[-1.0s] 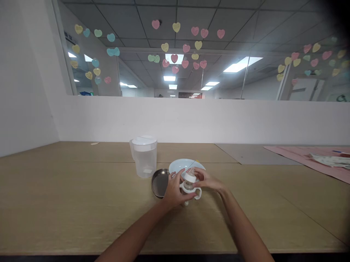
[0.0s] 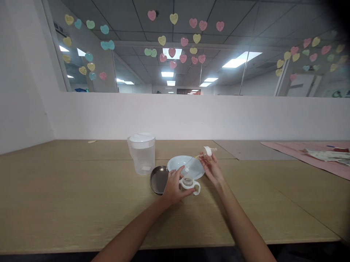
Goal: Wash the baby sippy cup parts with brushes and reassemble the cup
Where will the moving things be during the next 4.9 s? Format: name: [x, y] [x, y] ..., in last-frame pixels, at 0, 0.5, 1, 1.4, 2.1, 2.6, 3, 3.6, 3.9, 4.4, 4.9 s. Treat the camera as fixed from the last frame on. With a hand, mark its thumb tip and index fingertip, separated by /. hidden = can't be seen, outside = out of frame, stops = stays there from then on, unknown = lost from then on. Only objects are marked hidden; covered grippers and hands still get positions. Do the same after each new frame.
white screw collar: [208, 151] [195, 161] [194, 163] [196, 163] [195, 165] stops
clear silicone nipple: [213, 150] [199, 157] [198, 160] [200, 163] hidden hidden hidden hidden hidden hidden hidden
weighted straw with clear disc top: [196, 159] [189, 168] [188, 167] [188, 165] [189, 168] hidden hidden hidden hidden hidden hidden
translucent lidded pitcher: [143, 154] [143, 154] [143, 154] [143, 154] [143, 152] [144, 150] [153, 144] [165, 151] [164, 148] [166, 153] [145, 149]
left hand: [194, 190]/[185, 167] [194, 190]/[185, 167] [191, 188]/[187, 168] [188, 184]/[184, 166] [149, 161]/[130, 156] [151, 163]/[133, 155] [156, 162]/[139, 152] [159, 165]/[154, 153] [160, 165]/[148, 151] [160, 166]/[150, 152] [152, 162]/[134, 156]
right hand: [205, 156]/[206, 152] [193, 164]/[197, 159] [192, 166]/[196, 162] [193, 165]/[199, 164] [197, 168]/[194, 159] [197, 170]/[189, 165] [196, 170]/[195, 159] [200, 169]/[197, 162] [200, 168]/[198, 163] [201, 163]/[199, 164] [205, 163]/[204, 163]

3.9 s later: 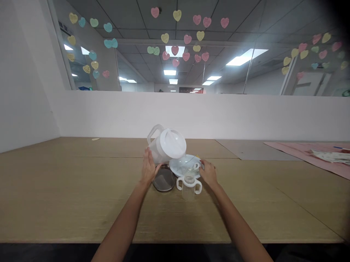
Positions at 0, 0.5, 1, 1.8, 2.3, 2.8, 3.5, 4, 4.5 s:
weighted straw with clear disc top: hidden hidden hidden hidden [187, 157] [187, 147] [186, 143] [177, 146] hidden
translucent lidded pitcher: [166, 146] [168, 151] [147, 147] [146, 150] stops
yellow sponge brush with green handle: hidden hidden hidden [203, 165] [208, 165] [201, 155] [198, 156] [198, 154] [199, 153]
left hand: [162, 163]/[151, 149] [162, 164]/[152, 151] [154, 160]/[137, 154] [187, 167]/[188, 169] [188, 160]/[190, 160] [189, 148]/[188, 150] [184, 144]/[184, 143] [175, 149]/[176, 149] unknown
right hand: [202, 167]/[200, 161] [203, 162]/[200, 163] [207, 161]/[205, 162] [205, 170]/[208, 171] [209, 166]/[211, 170] [209, 165]/[204, 160] [206, 165]/[201, 162] [206, 164]/[203, 160] [207, 163]/[204, 161]

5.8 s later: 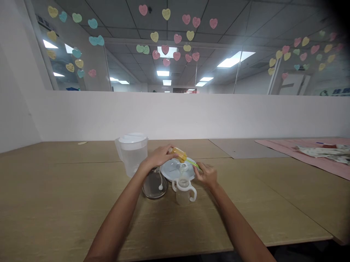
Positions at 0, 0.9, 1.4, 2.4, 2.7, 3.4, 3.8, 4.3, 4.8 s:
clear dome cap: [175, 152] [151, 173] [151, 173] [151, 173] [151, 173] [151, 173] hidden hidden hidden
white screw collar: [183, 167] [183, 167] [183, 167] [183, 167] [183, 167] [179, 157] [177, 152] [158, 168] [154, 183]
yellow sponge brush with green handle: [189, 161] [195, 154] [195, 154] [196, 154] [196, 152] [195, 150] [196, 163] [190, 165] [191, 163]
left hand: [178, 153]/[175, 149] [180, 169]/[183, 167] [182, 175]/[183, 175] [152, 179]/[155, 178] [162, 170]/[163, 169] unknown
right hand: [194, 166]/[195, 165] [199, 161]/[202, 164] [199, 161]/[201, 165] [204, 164]/[199, 162] [204, 163]/[200, 161] [203, 161]/[199, 157] [203, 160]/[203, 170] stops

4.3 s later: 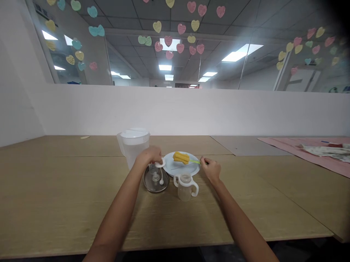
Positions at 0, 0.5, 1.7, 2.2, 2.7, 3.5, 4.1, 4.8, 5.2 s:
clear sippy cup body with white handles: [184, 187] [184, 187] [170, 149] [174, 154] [190, 171] [185, 187] stops
white screw collar: [160, 163] [156, 177] stops
weighted straw with clear disc top: [162, 175] [162, 175] [162, 175] [162, 175] [162, 175] [162, 175] [162, 175] [176, 151] [181, 161]
yellow sponge brush with green handle: [192, 161] [193, 159] [197, 155] [197, 158] [199, 162] [203, 170] stops
thin wire straw brush: [185, 164] [185, 164] [185, 164] [185, 164] [185, 164] [185, 164] [185, 163] [209, 155] [198, 156]
left hand: [164, 160]/[162, 161] [170, 169]/[167, 165] [178, 153]/[180, 144] [177, 154]/[184, 147] [195, 169]/[190, 149] [165, 167]/[161, 170] [162, 166]/[160, 164] [173, 152]/[175, 152] [180, 158]/[181, 159]
right hand: [202, 158]/[203, 165] [204, 157]/[203, 163] [209, 155]/[209, 163] [209, 157]/[209, 162] [204, 168]/[205, 171] [198, 162]/[198, 163] [196, 159]/[195, 157] [219, 149]/[218, 152] [219, 147]/[216, 149]

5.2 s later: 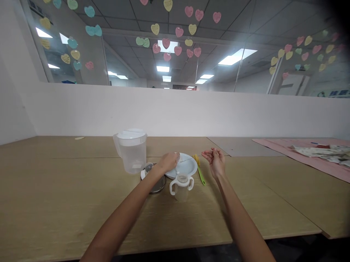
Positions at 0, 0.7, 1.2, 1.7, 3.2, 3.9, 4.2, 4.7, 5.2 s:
weighted straw with clear disc top: [178, 162] [178, 160] [177, 154] [178, 152] [178, 152] [177, 158] [181, 149] [185, 152] [183, 179]
thin wire straw brush: [194, 157] [194, 154] [186, 132] [180, 138] [194, 136] [184, 155] [178, 157] stops
left hand: [176, 159]/[178, 160] [177, 161]/[178, 163] [178, 157]/[177, 158] [182, 147]/[181, 149] [176, 154]/[178, 156] [177, 160]/[180, 162] [179, 151]/[181, 154] [182, 159]/[187, 158] [142, 172]/[144, 168]
right hand: [215, 148]/[212, 150] [215, 147]/[212, 148] [184, 136]/[182, 141] [178, 140]/[175, 145] [196, 133]/[194, 136] [189, 155]/[193, 158] [187, 147]/[190, 153] [181, 156]/[180, 153] [180, 178]/[175, 166]

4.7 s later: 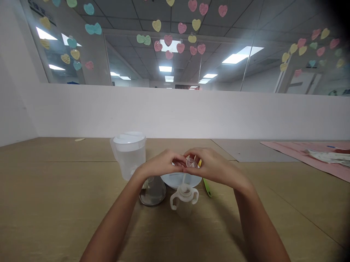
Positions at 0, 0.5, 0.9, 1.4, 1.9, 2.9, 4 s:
white screw collar: hidden [142, 183] [151, 184] [155, 185] [178, 157] [184, 186] [184, 190]
clear silicone nipple: hidden hidden hidden [154, 181] [163, 180] [185, 178] [185, 181]
weighted straw with clear disc top: [189, 164] [186, 195] [186, 197] [185, 194] [185, 194] hidden hidden
left hand: [185, 171]/[191, 169] [140, 181]/[142, 177] [151, 183]/[151, 182] [154, 181]/[152, 181] [176, 156]/[177, 156] [188, 204]/[180, 179] [188, 202]/[182, 181]
right hand: [185, 168]/[183, 163] [183, 192]/[177, 176] [183, 189]/[179, 172] [182, 184]/[180, 170] [172, 161]/[169, 155] [180, 178]/[179, 174] [190, 181]/[183, 173]

